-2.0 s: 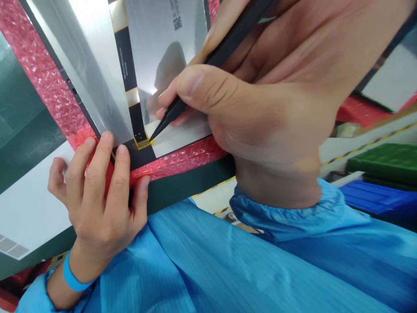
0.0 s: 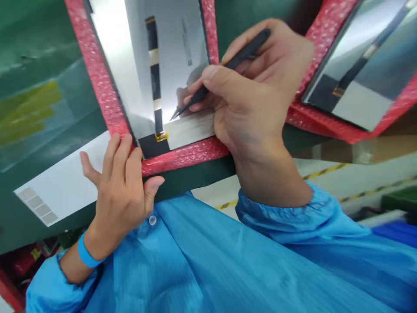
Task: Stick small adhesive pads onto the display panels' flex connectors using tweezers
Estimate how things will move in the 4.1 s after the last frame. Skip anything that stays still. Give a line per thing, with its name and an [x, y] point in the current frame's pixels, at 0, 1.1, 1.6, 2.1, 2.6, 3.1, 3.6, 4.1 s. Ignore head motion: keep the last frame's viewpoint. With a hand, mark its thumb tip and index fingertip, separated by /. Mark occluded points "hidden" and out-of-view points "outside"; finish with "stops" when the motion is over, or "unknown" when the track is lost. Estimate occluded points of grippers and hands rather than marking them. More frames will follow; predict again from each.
black tweezers: [220, 74] [21, 181] [28, 173] outside [198, 72] [193, 75] [189, 75] [190, 78]
display panel on pink bubble wrap: [155, 61] [144, 90] [144, 90] [144, 90] [147, 70] [158, 65] [160, 66] [159, 68]
gray adhesive pad: [26, 195] [45, 199] [52, 194] [21, 203] [167, 133] [166, 144] [167, 145] [169, 146]
left hand: [161, 179]/[150, 148] [70, 209]/[42, 193] [68, 209]/[35, 192] [59, 202]/[18, 186] [133, 173]/[132, 157] [153, 162]/[150, 145] [154, 164]/[152, 145] [155, 167]/[154, 147]
right hand: [200, 74]/[232, 65] [1, 198]/[30, 173] [18, 182]/[15, 173] outside [171, 74]/[205, 59] [162, 84]/[200, 71] [157, 86]/[191, 76] [165, 86]/[191, 79]

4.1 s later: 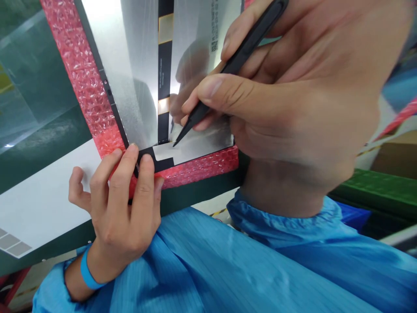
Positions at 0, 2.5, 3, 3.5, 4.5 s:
black tweezers: [228, 71] hidden hidden hidden outside
display panel on pink bubble wrap: [162, 48] hidden outside outside outside
gray adhesive pad: [164, 151] [170, 125] [170, 125] hidden hidden

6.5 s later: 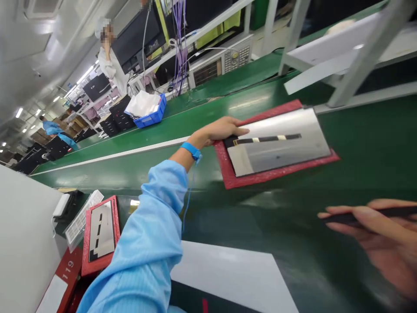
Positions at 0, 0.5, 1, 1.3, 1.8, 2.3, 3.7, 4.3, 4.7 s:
black tweezers: [371, 216] outside [354, 235] [341, 236] [346, 241] [343, 241] [381, 248] [381, 249] [246, 242]
display panel on pink bubble wrap: [277, 143] [296, 210] [304, 214] [302, 210] [304, 211] [306, 217] [310, 214] [303, 213] [303, 213]
small yellow tape piece: hidden [414, 213] [300, 245] [292, 245] [293, 246] [296, 245] [292, 250] [291, 259] [291, 259]
left hand: [256, 116]/[249, 122] [264, 210]/[261, 209] [247, 240]/[250, 233] [250, 242]/[255, 232] [269, 261]/[278, 233] [268, 263]/[278, 233] [298, 291]/[311, 256] [260, 266]/[261, 243] [177, 253]/[177, 238]
right hand: [344, 213]/[377, 213] outside [323, 222]/[361, 226] [305, 222]/[347, 235] [306, 227]/[352, 243] [308, 228]/[355, 250] [356, 235]/[386, 245] [353, 231]/[404, 252] [232, 237]/[251, 240]

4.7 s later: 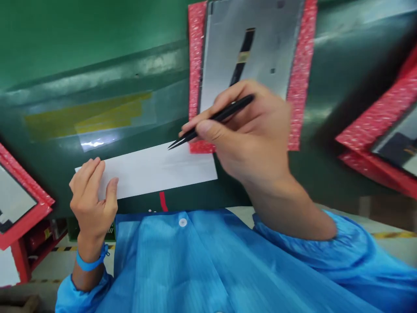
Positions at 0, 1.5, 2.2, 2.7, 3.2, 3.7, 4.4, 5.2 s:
black tweezers: [212, 121] [93, 168] [100, 165] [307, 65] [309, 51] [295, 58] [284, 58] [285, 59]
display panel on pink bubble wrap: [249, 61] [249, 61] [249, 61] [249, 61] [257, 44] [253, 49] stops
gray adhesive pad: hidden [83, 190] [79, 190] [237, 109] [243, 98] [236, 107] [231, 108] [228, 113]
left hand: [114, 179]/[108, 162] [117, 188]/[98, 170] [103, 182]/[88, 165] [186, 145]/[194, 130] [208, 137]/[223, 111] [209, 138]/[217, 114] [209, 141]/[219, 115] [208, 146]/[219, 118]
right hand: [192, 123]/[218, 113] [74, 179]/[101, 164] [84, 178]/[104, 159] [296, 55]/[323, 51] [269, 59]/[324, 42] [260, 72]/[302, 50] [250, 74]/[286, 50] [248, 77]/[282, 51]

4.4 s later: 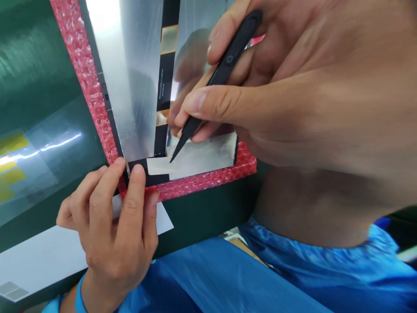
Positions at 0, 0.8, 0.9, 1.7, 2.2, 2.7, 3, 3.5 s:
black tweezers: [214, 85] [215, 85] [215, 85] [217, 82] [218, 78] [228, 81] [226, 85] [211, 91]
display panel on pink bubble wrap: [166, 57] [168, 58] [168, 58] [170, 55] [170, 47] [179, 42] [187, 39] [195, 42]
gray adhesive pad: [159, 165] [158, 165] [158, 165] [159, 163] [158, 162] [150, 163] [156, 159] [153, 163]
left hand: [149, 196]/[148, 168] [150, 197]/[151, 169] [150, 198]/[151, 170] [154, 196]/[152, 168] [152, 194]/[151, 167] [185, 198]/[163, 154] [171, 202]/[150, 157] [170, 197]/[154, 151]
right hand: [172, 106]/[214, 72] [172, 107]/[208, 74] [179, 111]/[208, 74] [177, 106]/[212, 72] [174, 107]/[218, 77] [197, 102]/[253, 62] [194, 100]/[239, 60] [186, 99]/[227, 58]

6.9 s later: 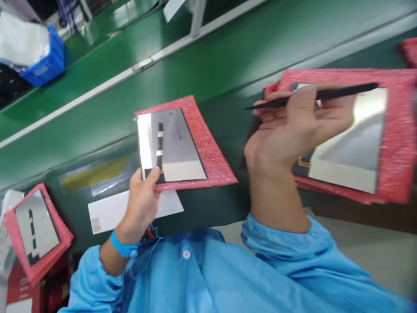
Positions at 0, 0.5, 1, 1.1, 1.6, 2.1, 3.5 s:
black tweezers: [313, 97] [159, 139] [138, 143] stops
display panel on pink bubble wrap: [173, 146] [180, 158] stops
left hand: [162, 161]/[160, 164] [140, 188]/[139, 198] [132, 170]/[130, 161] [132, 170]/[130, 161] [133, 170]/[132, 160] stops
right hand: [300, 88]/[299, 95] [148, 140]/[153, 138] [128, 143]/[138, 142] stops

